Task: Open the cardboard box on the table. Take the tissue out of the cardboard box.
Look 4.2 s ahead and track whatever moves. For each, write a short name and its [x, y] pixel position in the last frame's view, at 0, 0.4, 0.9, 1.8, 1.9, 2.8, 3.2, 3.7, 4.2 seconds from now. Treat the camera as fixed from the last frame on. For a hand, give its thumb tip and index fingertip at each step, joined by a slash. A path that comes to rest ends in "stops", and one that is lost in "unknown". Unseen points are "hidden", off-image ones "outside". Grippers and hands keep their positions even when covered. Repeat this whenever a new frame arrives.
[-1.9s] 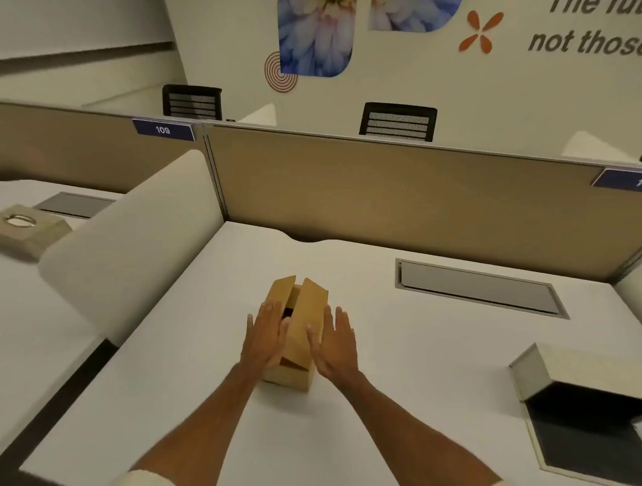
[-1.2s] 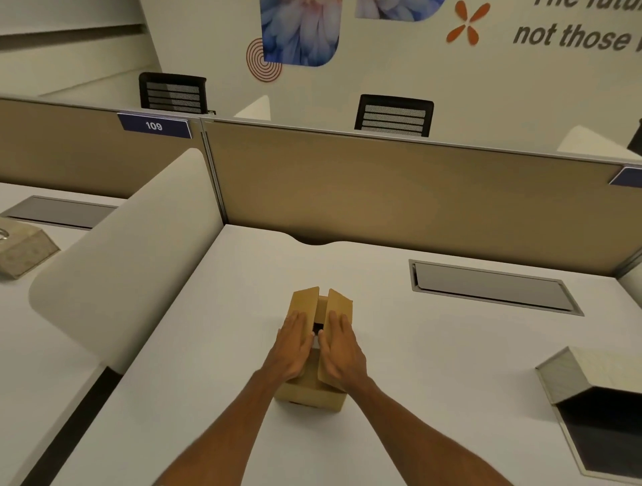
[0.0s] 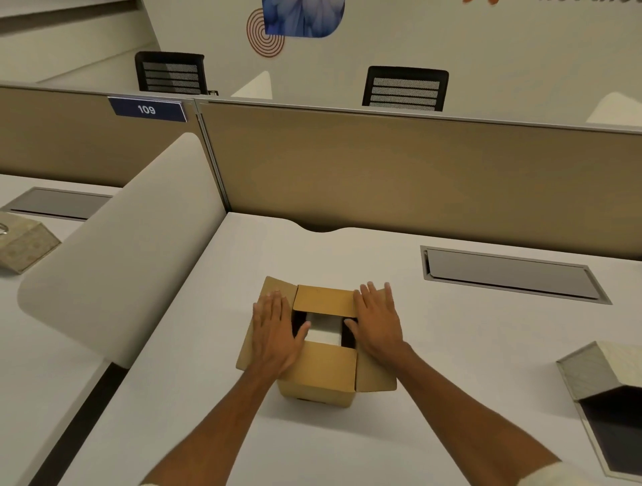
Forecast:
brown cardboard box: [321, 341] [321, 342] [319, 354] [320, 353] [320, 352] [320, 353] [317, 350] [311, 349] [302, 333]
white tissue stack: [324, 330] [324, 330] [324, 330] [324, 330] [313, 340] [309, 342] [305, 336] [386, 320] outside
left hand: [305, 319]/[280, 293] [305, 332]/[282, 298] [301, 415]/[281, 351] [308, 430]/[273, 353] [309, 430]/[276, 353] [311, 431]/[276, 352] [310, 431]/[268, 352] [310, 421]/[285, 349] [498, 357]/[436, 326]
right hand: [344, 319]/[354, 291] [345, 287]/[352, 279] [355, 290]/[350, 279] [316, 326]/[342, 320] [316, 333]/[338, 333] [305, 335]/[324, 342] [300, 329]/[311, 330] [360, 293]/[364, 293] [505, 308]/[488, 309]

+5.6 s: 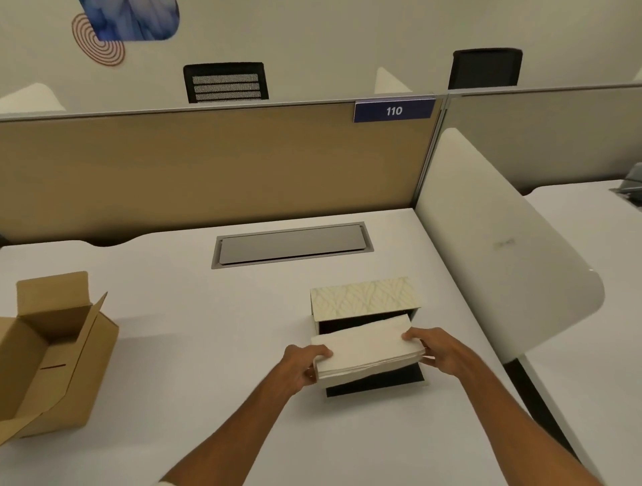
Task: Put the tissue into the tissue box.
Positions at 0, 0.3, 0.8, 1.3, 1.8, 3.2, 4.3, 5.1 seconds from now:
left hand: [335, 356]/[321, 355] [339, 353]/[322, 351] [338, 356]/[318, 354] [337, 354]/[319, 352] [330, 347]/[318, 352] [330, 344]/[325, 349] [321, 330]/[322, 346] [316, 327]/[318, 340]
right hand: [402, 338]/[406, 339] [405, 343]/[411, 343] [403, 347]/[411, 348] [405, 347]/[413, 347] [402, 337]/[414, 341] [407, 311]/[415, 330] [417, 325]/[409, 339] [424, 324]/[419, 333]

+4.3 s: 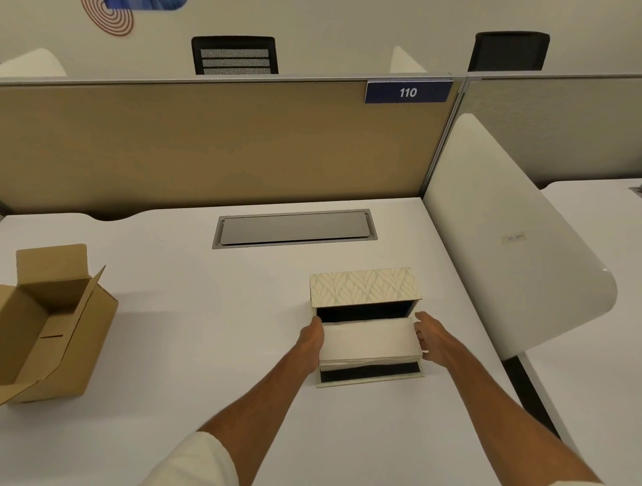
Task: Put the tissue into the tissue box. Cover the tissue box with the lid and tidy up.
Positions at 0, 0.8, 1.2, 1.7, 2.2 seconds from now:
patterned tissue box with hinged lid: [365, 304] [365, 304] [365, 302] [370, 321] [370, 335]
left hand: [318, 316]/[319, 332] [313, 312]/[315, 326] [306, 301]/[318, 306] [305, 324]/[320, 331] [321, 329]/[338, 340]
right hand: [417, 316]/[407, 330] [424, 316]/[418, 325] [423, 287]/[415, 296] [429, 302]/[429, 320] [417, 316]/[416, 337]

